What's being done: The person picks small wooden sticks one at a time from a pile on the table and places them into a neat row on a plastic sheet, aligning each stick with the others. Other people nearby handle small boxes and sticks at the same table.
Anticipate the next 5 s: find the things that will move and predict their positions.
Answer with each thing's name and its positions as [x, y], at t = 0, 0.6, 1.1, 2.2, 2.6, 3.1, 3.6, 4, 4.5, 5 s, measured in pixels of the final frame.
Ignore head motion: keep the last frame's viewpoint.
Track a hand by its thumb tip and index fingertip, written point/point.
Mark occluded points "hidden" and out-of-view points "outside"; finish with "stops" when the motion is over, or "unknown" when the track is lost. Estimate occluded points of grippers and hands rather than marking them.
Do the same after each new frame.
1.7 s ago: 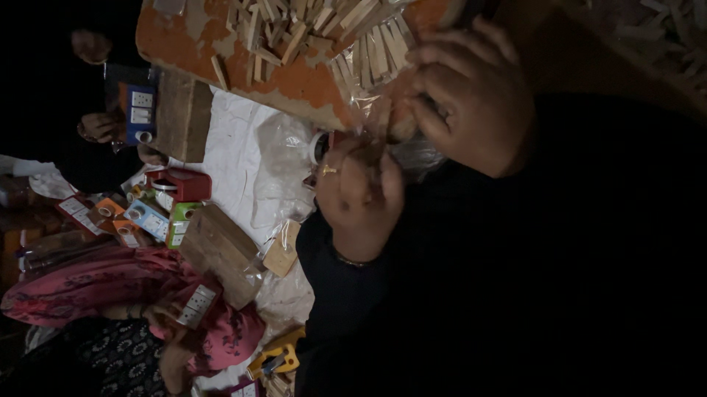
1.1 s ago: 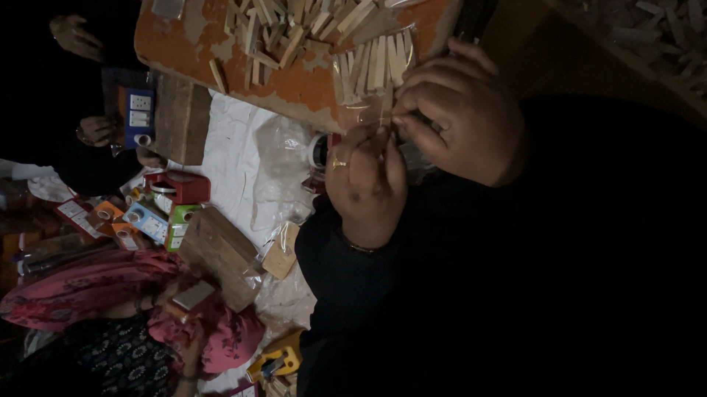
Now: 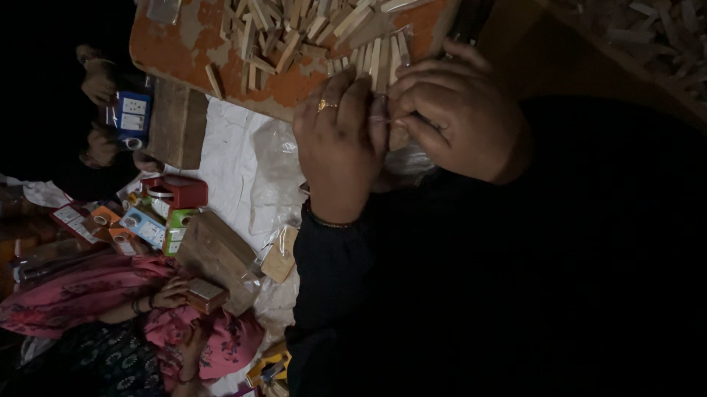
clear plastic pouch of wooden sticks: [376, 75] [373, 78] [362, 76] [355, 73] [359, 74] [364, 71] [370, 70] [382, 70] [382, 69] [366, 76]
left hand: [378, 98]/[362, 76] [377, 114]/[353, 80] [372, 118]/[354, 108] [342, 105]/[333, 65] [335, 99]/[333, 66] [350, 93]/[333, 70] [360, 99]/[353, 44] [378, 99]/[382, 33] [400, 96]/[377, 31] [297, 38]/[281, 24]
right hand: [399, 123]/[402, 115] [407, 113]/[404, 100] [389, 133]/[388, 68] [379, 83]/[381, 54] [390, 72]/[384, 51] [394, 64]/[399, 64] [397, 64]/[395, 57] [401, 71]/[404, 55] [403, 69]/[402, 60] [401, 73]/[396, 62]

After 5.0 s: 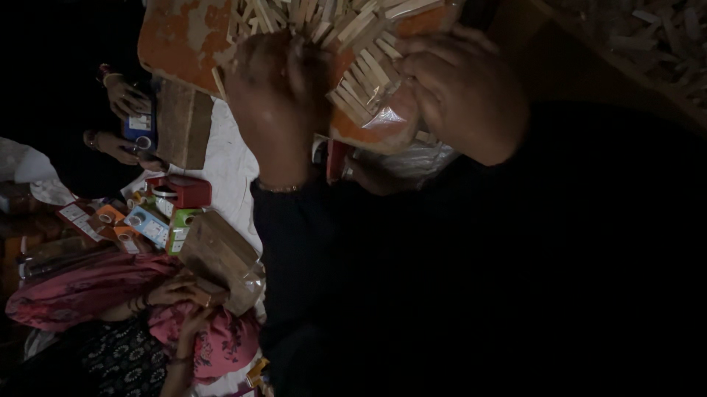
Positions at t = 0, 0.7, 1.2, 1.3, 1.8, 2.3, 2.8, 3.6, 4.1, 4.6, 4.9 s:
small wooden stick: hidden hidden [402, 144] [385, 139] [347, 132] [352, 126] [346, 123] [350, 115] [344, 90] [344, 76] hidden
left hand: [300, 45]/[283, 30] [283, 28]/[273, 34] [388, 169]/[382, 154] [378, 157]/[370, 145] [353, 154]/[340, 151] [360, 147]/[348, 143] [358, 138]/[345, 138] [353, 137]/[330, 123] [351, 124]/[341, 101] [357, 109]/[349, 91] [329, 92]/[314, 90]
right hand: [410, 83]/[406, 71] [414, 106]/[420, 78] [414, 97]/[434, 88] [406, 108]/[427, 92] [397, 123]/[413, 112] [398, 119]/[412, 105] [405, 115]/[414, 103] [410, 114]/[419, 102] [411, 119]/[423, 106] [412, 113]/[419, 102] [403, 117]/[418, 104]

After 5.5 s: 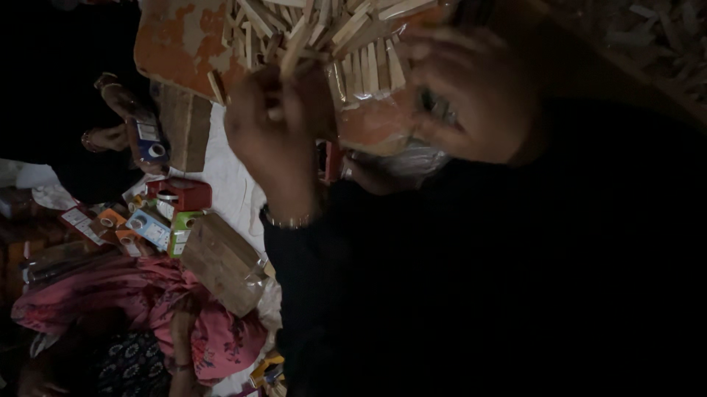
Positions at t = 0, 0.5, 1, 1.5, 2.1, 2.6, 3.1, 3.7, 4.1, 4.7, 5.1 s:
clear plastic pouch of wooden sticks: [370, 82] [370, 82] [363, 79] [364, 76] [365, 77] [362, 74] [363, 68] [364, 77] [361, 82] [363, 75] [359, 76]
small wooden stick: [295, 50] [374, 155] [378, 111] [383, 104] [385, 90] [384, 79] [382, 56] hidden hidden hidden hidden
small wooden stick: hidden hidden hidden hidden hidden hidden hidden hidden hidden [374, 137] [378, 108]
left hand: [289, 73]/[277, 67] [365, 184]/[354, 179] [380, 138]/[364, 139] [379, 131]/[363, 136] [384, 125]/[373, 126] [379, 115]/[362, 105] [386, 97]/[376, 76] [299, 30]/outside [289, 21]/outside [365, 157]/[351, 152] [382, 129]/[366, 136]
right hand: [411, 119]/[418, 87] [406, 114]/[422, 76] [411, 116]/[416, 87] [404, 122]/[408, 113] [398, 130]/[403, 118] [400, 129]/[404, 114] [403, 127]/[408, 119] [402, 127]/[403, 110] [404, 136]/[407, 124] [403, 131]/[407, 116] [397, 133]/[401, 118]

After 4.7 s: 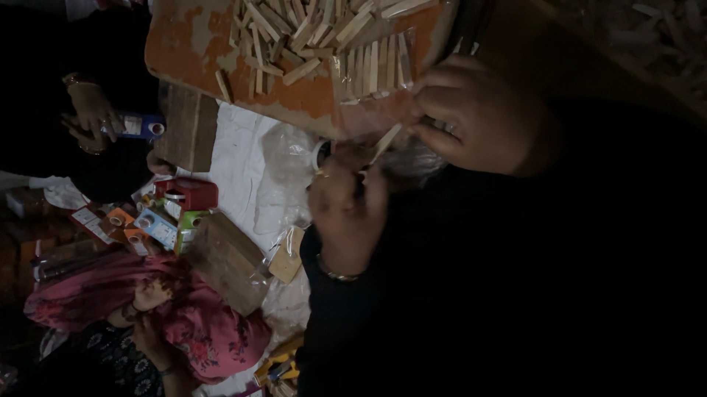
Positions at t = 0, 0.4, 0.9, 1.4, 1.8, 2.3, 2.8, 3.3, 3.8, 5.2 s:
clear plastic pouch of wooden sticks: [373, 79] [370, 81] [371, 82] [369, 83] [369, 83] [368, 75] [370, 66] [375, 80] [378, 77] [403, 38]
small wooden stick: [386, 142] [390, 113] [394, 103] [395, 102] [396, 95] [393, 77] [396, 54] [403, 55] [403, 55] hidden
left hand: [376, 162]/[363, 157] [393, 134]/[378, 142] [401, 127]/[387, 130] [393, 136]/[380, 134] [391, 131]/[381, 129] [388, 110]/[381, 80] [398, 100]/[386, 77] [276, 35]/[253, 24] [269, 10]/[264, 9] [414, 126]/[393, 101]
right hand: [414, 136]/[418, 120] [408, 137]/[412, 122] [412, 132]/[413, 118] [410, 136]/[413, 123] [409, 135]/[411, 124] [406, 135]/[407, 125] [413, 134]/[420, 128] [417, 134]/[427, 102] [419, 137]/[426, 85] [439, 78]/[447, 65]

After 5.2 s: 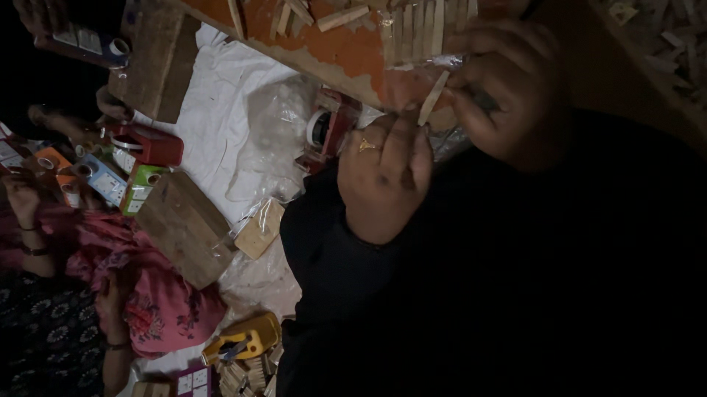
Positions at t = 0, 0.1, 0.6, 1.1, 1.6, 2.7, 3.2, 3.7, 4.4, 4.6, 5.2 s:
clear plastic pouch of wooden sticks: [425, 46] [425, 47] [418, 50] [412, 52] [405, 55] hidden hidden hidden [428, 43] [434, 35] [415, 35]
small wooden stick: [433, 98] [432, 99] [455, 117] [422, 146] [398, 131] [388, 75] hidden hidden [381, 83] [381, 80] [371, 75]
left hand: [422, 128]/[412, 102] [422, 127]/[413, 103] [449, 137]/[434, 128] [423, 175]/[415, 163] [398, 160]/[389, 158] [401, 123]/[389, 104] [422, 93]/[397, 64] [419, 87]/[405, 63] [411, 118]/[397, 110] [412, 113]/[391, 114] [396, 115]/[384, 101]
right hand: [448, 89]/[459, 79] [442, 92]/[455, 79] [459, 92]/[452, 74] [438, 135]/[429, 114] [439, 97]/[441, 78] [441, 89]/[444, 82] unknown

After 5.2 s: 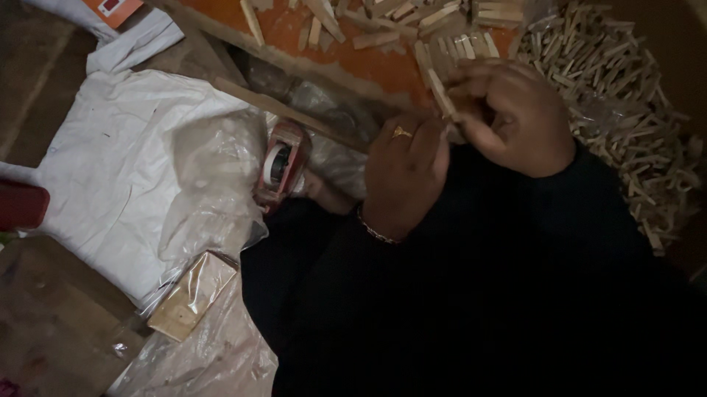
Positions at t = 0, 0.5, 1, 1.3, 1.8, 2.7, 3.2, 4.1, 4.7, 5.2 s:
clear plastic pouch of wooden sticks: [462, 71] [457, 69] [451, 70] [452, 78] [451, 80] [443, 81] stops
small wooden stick: [441, 95] [434, 75] [431, 65] [428, 66] [426, 66] [416, 67] stops
left hand: [447, 130]/[440, 118] [449, 131]/[443, 118] [442, 137]/[440, 117] [436, 136]/[429, 117] [423, 137]/[422, 116] [430, 153]/[422, 123] [427, 152]/[419, 125] [421, 141]/[415, 125] stops
right hand: [456, 115]/[461, 94] [452, 93]/[458, 88] [445, 94]/[454, 87] [467, 116]/[466, 97] [482, 121]/[486, 97] [425, 166]/[424, 98] [426, 157]/[429, 97] [433, 160]/[443, 100] [435, 162]/[451, 104] [442, 159]/[457, 101]

